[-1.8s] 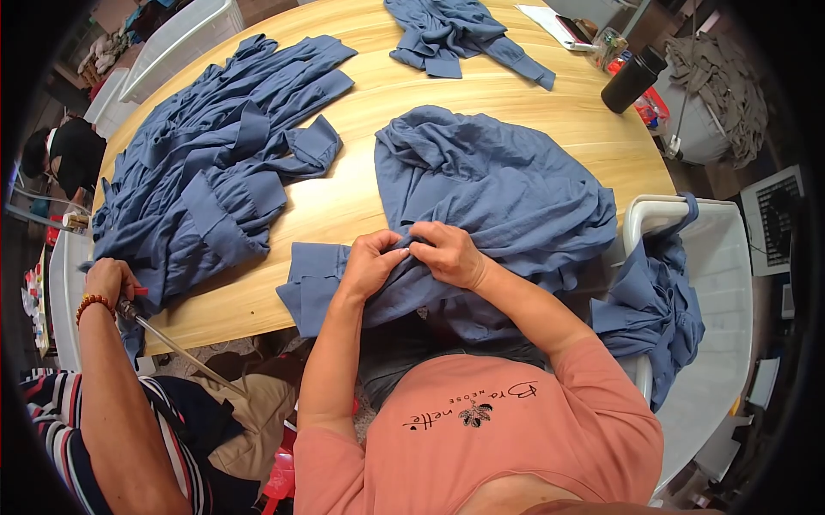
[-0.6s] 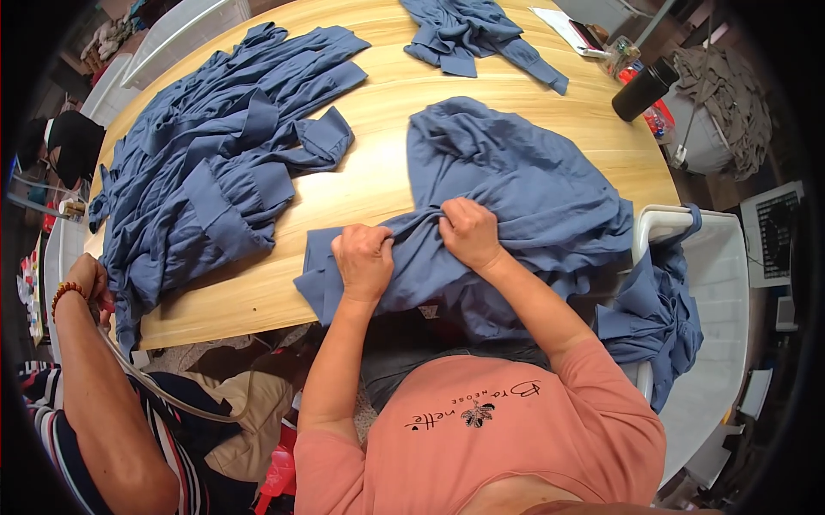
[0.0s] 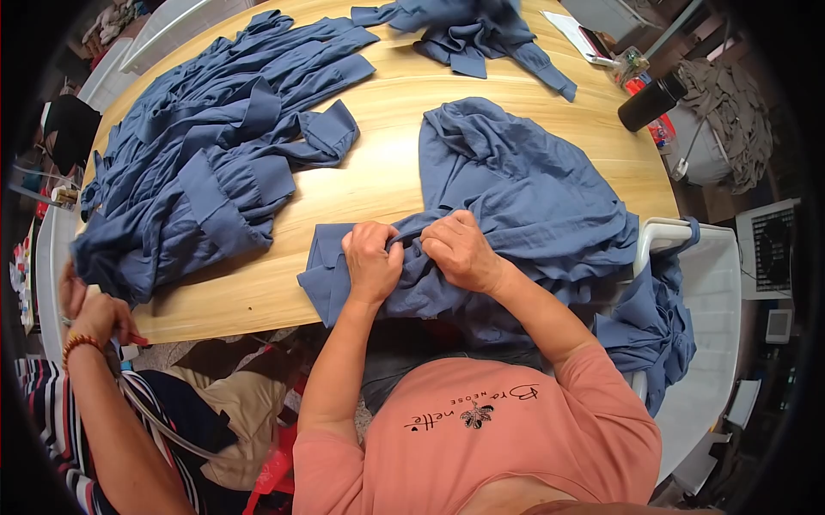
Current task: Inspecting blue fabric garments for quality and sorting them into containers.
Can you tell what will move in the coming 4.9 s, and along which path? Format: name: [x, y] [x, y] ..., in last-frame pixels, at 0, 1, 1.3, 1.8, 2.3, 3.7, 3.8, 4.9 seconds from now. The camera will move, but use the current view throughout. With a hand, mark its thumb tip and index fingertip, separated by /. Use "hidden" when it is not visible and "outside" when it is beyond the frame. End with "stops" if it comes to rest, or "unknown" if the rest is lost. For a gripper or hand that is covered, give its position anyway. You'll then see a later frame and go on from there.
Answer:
blue button-up shirt: [490, 238] [498, 251] [501, 251] [499, 247] [500, 248] [496, 249] [494, 246] [485, 251]
left hand: [396, 241]/[394, 237] [403, 249]/[402, 241] [402, 247]/[401, 241] [395, 240]/[397, 236] [396, 242]/[402, 237] [366, 243]/[367, 239] [368, 244]/[367, 239] [376, 248]/[374, 247]
right hand: [433, 252]/[428, 251] [423, 260]/[416, 254] [422, 251]/[413, 246] [413, 239]/[411, 235] [412, 242]/[410, 239] [422, 233]/[417, 224] [414, 245]/[406, 235] [391, 272]/[380, 263]

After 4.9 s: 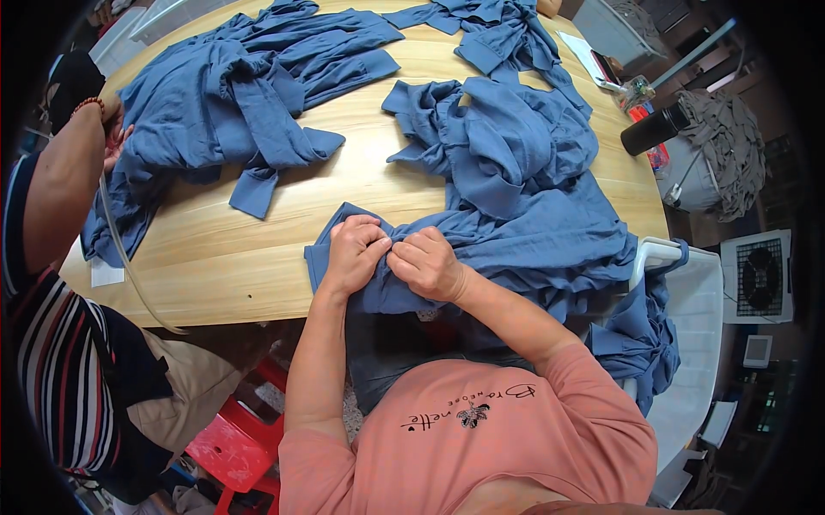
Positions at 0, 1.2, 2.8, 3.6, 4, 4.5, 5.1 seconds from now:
blue button-up shirt: [496, 255] [498, 254] [504, 261] [517, 240] [678, 308] [646, 339] [646, 339]
blue button-up shirt: hidden hidden hidden [600, 264] [600, 264] [600, 264] [538, 279]
left hand: [387, 244]/[384, 243] [387, 249]/[387, 244] [394, 271]/[396, 239] [529, 223]/[523, 195] [604, 372]/[636, 362] [434, 281]/[445, 277] [479, 306]/[496, 294]
right hand: [403, 269]/[394, 259] [403, 266]/[396, 254] [415, 271]/[409, 261] [545, 362]/[559, 361] [508, 316]/[510, 304] [554, 287]/[573, 276] [535, 286]/[544, 270]

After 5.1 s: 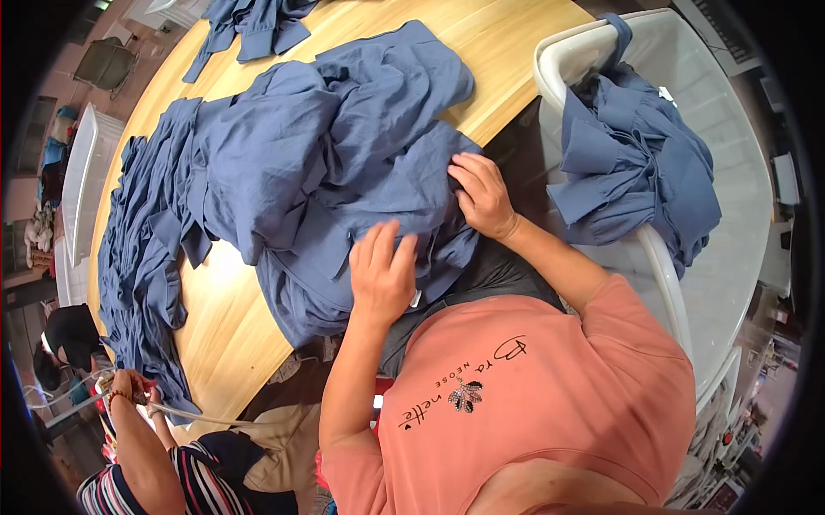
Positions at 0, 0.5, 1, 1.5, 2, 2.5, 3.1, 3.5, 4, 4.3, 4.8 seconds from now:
blue button-up shirt: [393, 219] [406, 208] [413, 210] [412, 210] [411, 206] [407, 209] [403, 206] [396, 209] [388, 210] stops
left hand: [405, 256]/[407, 238] [409, 231]/[410, 208] [446, 254]/[441, 242] [440, 258]/[440, 254] [437, 224]/[439, 215] [440, 220]/[434, 216] [438, 214]/[438, 219] [438, 216]/[437, 217] [435, 220]/[433, 212] [432, 216]/[434, 212] [410, 205]/[412, 197]
right hand: [463, 188]/[453, 170] [448, 226]/[445, 221] [479, 236]/[477, 229] [465, 249]/[456, 243] [475, 236]/[468, 232] [472, 236]/[465, 235] [462, 229]/[455, 222] [459, 220]/[451, 217] [451, 215]/[445, 211] [448, 216]/[443, 213] [466, 182]/[461, 174]

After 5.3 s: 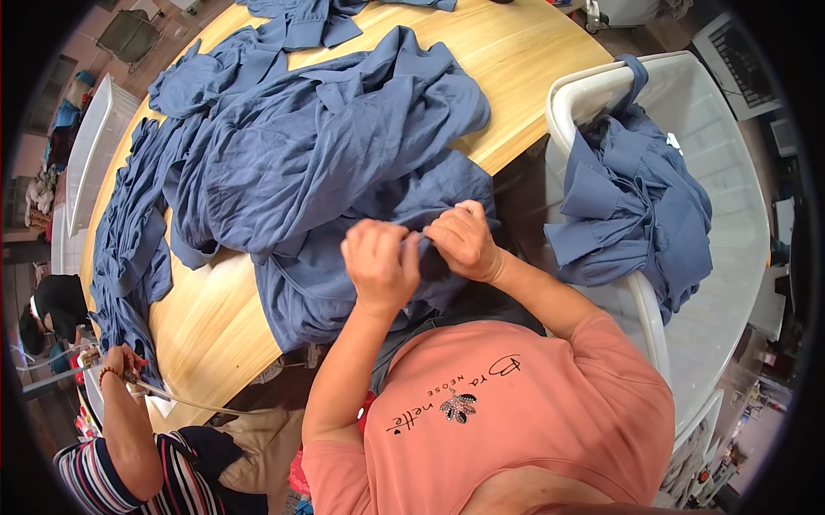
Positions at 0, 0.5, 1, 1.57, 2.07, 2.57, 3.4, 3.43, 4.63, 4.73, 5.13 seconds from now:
blue button-up shirt: [387, 238] [384, 240] [388, 239] [385, 245] [387, 245] [419, 236] [423, 230] [422, 231] [396, 252] [397, 253] [402, 253]
left hand: [414, 239]/[404, 231] [407, 263]/[393, 270] [418, 255]/[415, 237] [410, 283]/[404, 264] [400, 262]/[397, 251] [388, 243]/[388, 239] [392, 246]/[385, 246] [391, 246]/[385, 246] [396, 244]/[397, 236] stops
right hand: [435, 241]/[427, 231] [437, 254]/[432, 248] [439, 241]/[434, 236] [427, 265]/[418, 256] [436, 259]/[428, 256] [428, 263]/[434, 262] [408, 266]/[412, 266] [408, 265]/[411, 266] [408, 243]/[406, 238] [410, 239]/[412, 236] [410, 236]/[418, 235]

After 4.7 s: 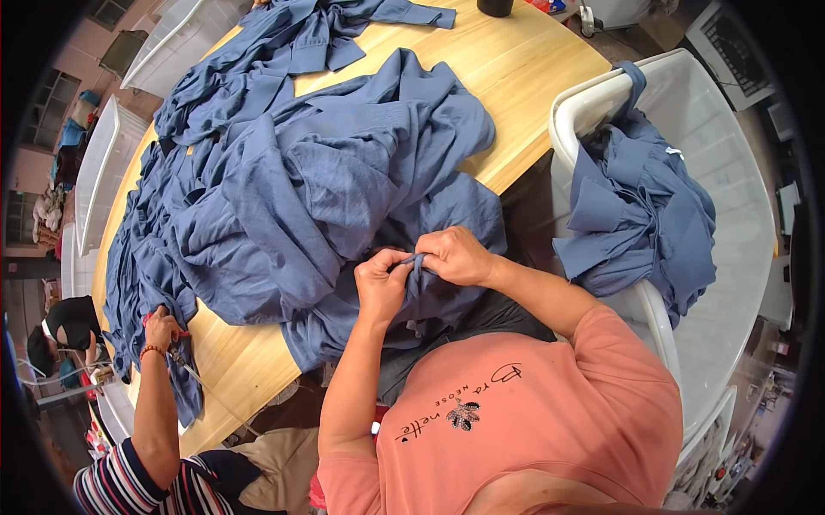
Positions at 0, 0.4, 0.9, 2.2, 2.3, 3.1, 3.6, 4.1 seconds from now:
left hand: [412, 264]/[412, 257] [408, 263]/[409, 258] [406, 285]/[391, 261] [382, 257]/[386, 248] [384, 256]/[387, 249] [397, 271]/[398, 269] [408, 269]/[410, 274] [404, 269]/[408, 268]
right hand: [424, 259]/[426, 256] [425, 257]/[432, 256] [431, 234]/[444, 233] [426, 274]/[422, 273] [423, 270]/[419, 268] [435, 265]/[424, 262] [428, 289]/[422, 282] [420, 271]/[418, 270]

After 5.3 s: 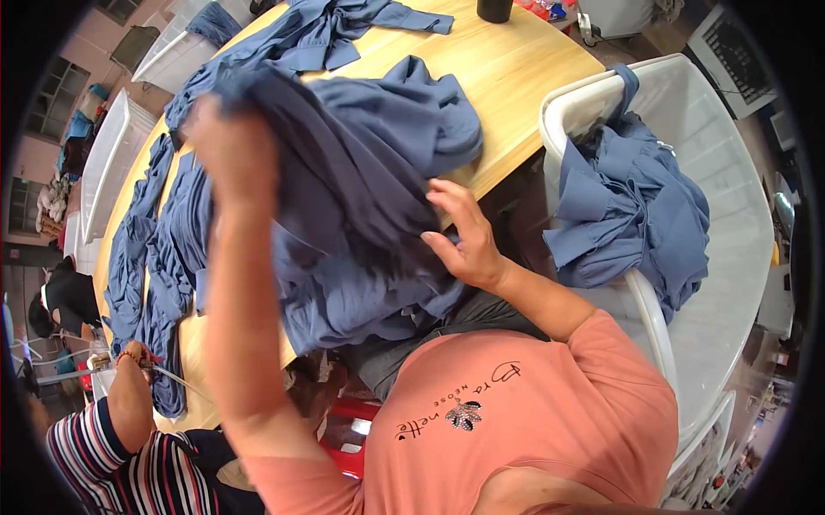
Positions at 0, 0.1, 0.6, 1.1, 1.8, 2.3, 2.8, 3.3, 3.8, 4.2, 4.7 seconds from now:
blue button-up shirt: [361, 193] [303, 168] [256, 284] [508, 110] [614, 226] stops
bundle of blue shirts: [374, 135] [374, 135] [374, 135] [374, 135] [374, 135] [370, 197] [398, 195] [446, 194] [400, 300] [409, 297] [409, 293]
left hand: [230, 111]/[231, 109] [158, 78]/[153, 71] [389, 224]/[377, 175] [589, 108]/[596, 63] [256, 153]/[223, 126] [395, 287]/[355, 272] [364, 258]/[350, 225] [444, 321]/[424, 288] [346, 413]/[341, 413] [385, 384]/[341, 356] [234, 317]/[222, 307]
right hand: [426, 237]/[428, 200] [432, 240]/[436, 202] [408, 307]/[391, 307] [490, 229]/[476, 211] [439, 292]/[429, 269] [433, 202]/[432, 180] [446, 196]/[449, 180] [515, 180]/[485, 146] [408, 340]/[372, 317] [468, 281]/[443, 228] [508, 130]/[516, 116]

